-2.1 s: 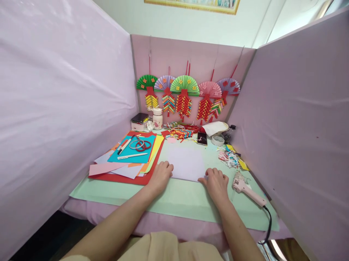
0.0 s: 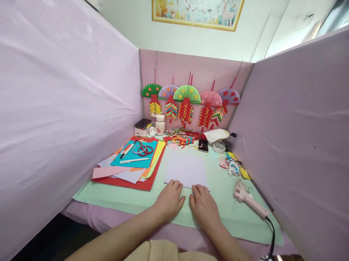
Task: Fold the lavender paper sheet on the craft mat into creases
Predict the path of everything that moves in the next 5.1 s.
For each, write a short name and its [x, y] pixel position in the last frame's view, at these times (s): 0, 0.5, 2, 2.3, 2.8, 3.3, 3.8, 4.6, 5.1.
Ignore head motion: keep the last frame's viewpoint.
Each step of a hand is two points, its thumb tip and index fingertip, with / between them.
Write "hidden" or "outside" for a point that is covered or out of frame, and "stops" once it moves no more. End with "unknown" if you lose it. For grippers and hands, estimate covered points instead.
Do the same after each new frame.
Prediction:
left hand: [184, 196]/[184, 188] [182, 196]/[182, 188] [182, 190]/[179, 191] [185, 185]/[184, 186] [183, 182]/[184, 184] [184, 182]/[183, 185] [184, 181]/[183, 184] [182, 178]/[181, 180] [181, 178]/[181, 181]
right hand: [193, 194]/[191, 187] [195, 195]/[193, 189] [197, 189]/[196, 191] [195, 185]/[193, 188] [188, 184]/[188, 184] [187, 182]/[188, 186] [187, 182]/[189, 186] [190, 180]/[190, 184] [190, 180]/[190, 184]

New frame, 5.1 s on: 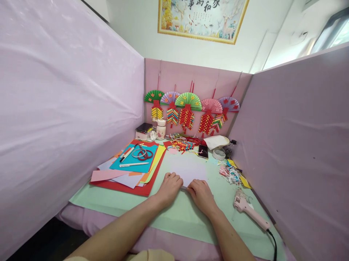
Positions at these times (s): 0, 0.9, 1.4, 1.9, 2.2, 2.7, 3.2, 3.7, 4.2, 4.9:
left hand: [180, 184]/[180, 187] [177, 182]/[178, 185] [176, 180]/[177, 183] [176, 179]/[175, 182] [175, 179]/[175, 182] [174, 175]/[174, 175] [189, 186]/[187, 187] [186, 185]/[184, 187] [182, 181]/[181, 184] [176, 178]/[177, 180]
right hand: [189, 187]/[190, 191] [190, 187]/[191, 191] [192, 186]/[191, 189] [192, 186]/[192, 190] [192, 186]/[192, 189] [193, 185]/[193, 189] [192, 185]/[191, 189] [192, 185]/[191, 189] [193, 184]/[193, 188] [196, 185]/[194, 187]

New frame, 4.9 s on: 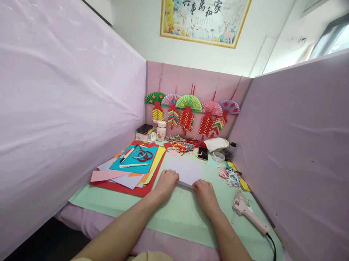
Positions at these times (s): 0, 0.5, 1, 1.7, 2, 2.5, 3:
lavender paper sheet: [185, 173] [184, 172] [180, 166] [184, 173] [184, 173] [185, 173] [187, 174]
left hand: [176, 179]/[177, 182] [174, 179]/[176, 181] [170, 175]/[171, 178] [184, 188]/[183, 189] [186, 189]/[184, 190] [184, 187]/[179, 186] [177, 181]/[176, 183]
right hand: [196, 186]/[194, 189] [198, 186]/[195, 189] [202, 183]/[203, 189] [190, 187]/[189, 189] [189, 188]/[188, 191] [190, 187]/[192, 193] [195, 185]/[196, 191]

